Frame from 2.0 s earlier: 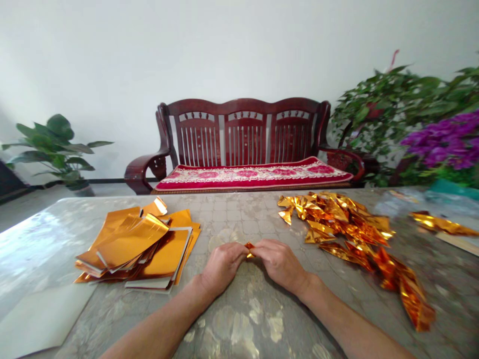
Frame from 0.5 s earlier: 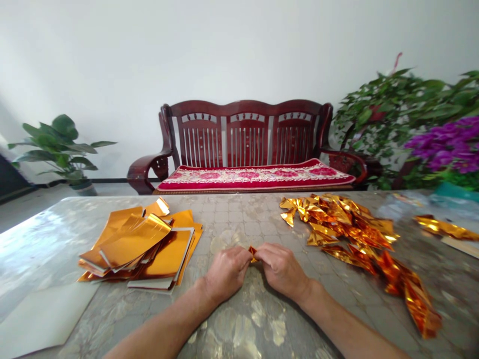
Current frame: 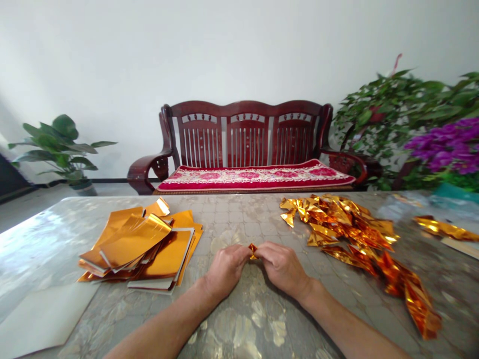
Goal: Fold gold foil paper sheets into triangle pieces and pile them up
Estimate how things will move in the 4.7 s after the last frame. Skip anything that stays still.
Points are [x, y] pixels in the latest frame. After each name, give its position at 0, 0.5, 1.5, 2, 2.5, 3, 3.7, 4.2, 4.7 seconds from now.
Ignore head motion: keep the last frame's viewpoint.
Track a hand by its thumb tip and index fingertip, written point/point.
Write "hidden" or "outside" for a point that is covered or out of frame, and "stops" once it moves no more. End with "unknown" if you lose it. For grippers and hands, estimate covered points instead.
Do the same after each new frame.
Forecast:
left hand: [247, 256]/[253, 261] [242, 251]/[253, 250] [244, 255]/[257, 252] [243, 255]/[256, 254] [243, 251]/[251, 253] [238, 254]/[249, 258] [239, 250]/[248, 254] [245, 250]/[247, 255] [244, 250]/[253, 249]

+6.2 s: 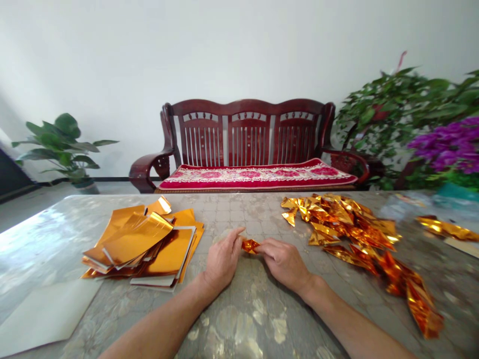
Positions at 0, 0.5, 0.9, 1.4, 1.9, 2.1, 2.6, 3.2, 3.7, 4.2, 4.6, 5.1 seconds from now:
folded gold foil triangle piece: [251, 246] [259, 233] [277, 220] [323, 213] hidden hidden hidden hidden hidden hidden hidden hidden
left hand: [238, 238]/[244, 230] [235, 240]/[240, 228] [236, 244]/[243, 239] [237, 247]/[245, 249] [237, 247]/[245, 250] [237, 246]/[245, 246] [212, 229]/[220, 222] [176, 227]/[181, 221] [184, 231]/[184, 229] [182, 230]/[183, 232] [184, 229]/[182, 229] [184, 230]/[183, 232]
right hand: [265, 251]/[253, 252] [275, 239]/[263, 238] [290, 227]/[282, 226] [321, 213]/[316, 208] [364, 216]/[362, 207] [345, 212]/[339, 202] [281, 238]/[271, 236] [281, 237]/[272, 239] stops

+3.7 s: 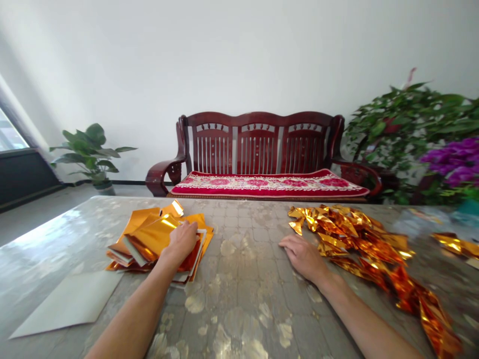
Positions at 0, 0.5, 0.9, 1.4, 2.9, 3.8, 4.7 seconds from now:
gold foil sheet with white back: [188, 257] [189, 258] [188, 257] [189, 258] [264, 270] [264, 242] [254, 239]
left hand: [195, 234]/[195, 232] [194, 233]/[194, 235] [195, 232]/[193, 232] [196, 233]/[194, 235] [269, 280]/[269, 285] [258, 260]/[257, 263] [255, 259]/[255, 264]
right hand: [288, 245]/[279, 247] [287, 246]/[279, 248] [287, 246]/[279, 248] [288, 247]/[278, 249] [273, 265]/[267, 267] [274, 261]/[271, 263] [274, 258]/[267, 254]

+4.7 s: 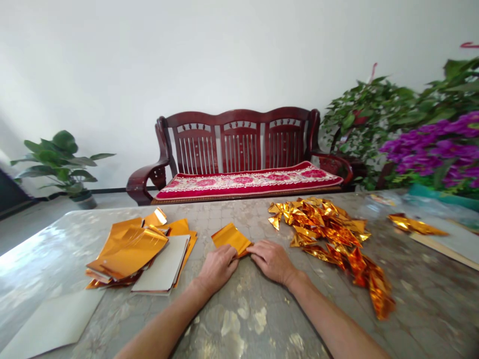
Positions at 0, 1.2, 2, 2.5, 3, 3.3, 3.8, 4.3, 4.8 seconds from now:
gold foil sheet with white back: [231, 240] [239, 244] [244, 241] stops
left hand: [235, 257]/[236, 261] [233, 255]/[242, 251] [239, 257]/[241, 260] [239, 256]/[240, 262] [233, 255]/[231, 261] stops
right hand: [252, 255]/[246, 251] [258, 250]/[251, 251] [255, 257]/[251, 256] [258, 252]/[258, 258] [258, 253]/[261, 260] stops

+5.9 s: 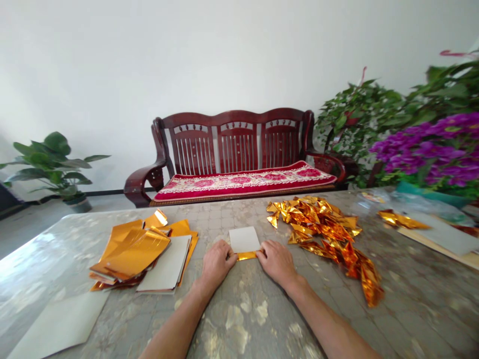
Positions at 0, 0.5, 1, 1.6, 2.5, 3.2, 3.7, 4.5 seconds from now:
left hand: [233, 254]/[231, 260] [239, 256]/[247, 256] [242, 262]/[245, 262] [234, 266]/[241, 262] [230, 268]/[237, 266] [240, 270]/[245, 266] [249, 271]/[257, 252] [237, 254]/[241, 251]
right hand: [260, 250]/[263, 254] [259, 250]/[260, 248] [251, 258]/[248, 261] [261, 256]/[257, 260] [267, 251]/[266, 255] [267, 248]/[265, 249] [267, 247]/[260, 232] [256, 254]/[255, 256]

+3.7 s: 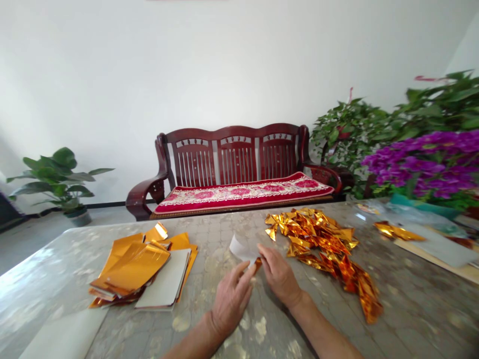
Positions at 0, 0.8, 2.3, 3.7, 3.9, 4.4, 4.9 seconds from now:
gold foil sheet with white back: [244, 250] [241, 259] [245, 261] stops
left hand: [248, 285]/[255, 266] [235, 268]/[239, 265] [238, 270]/[241, 272] [237, 271]/[234, 268] [236, 271]/[235, 267] [235, 269]/[237, 273] [236, 271]/[237, 277]
right hand: [265, 260]/[257, 245] [254, 267]/[253, 269] [258, 267]/[254, 268] [258, 267]/[254, 266] [257, 268]/[254, 266] [257, 270]/[256, 271] [255, 270]/[255, 275]

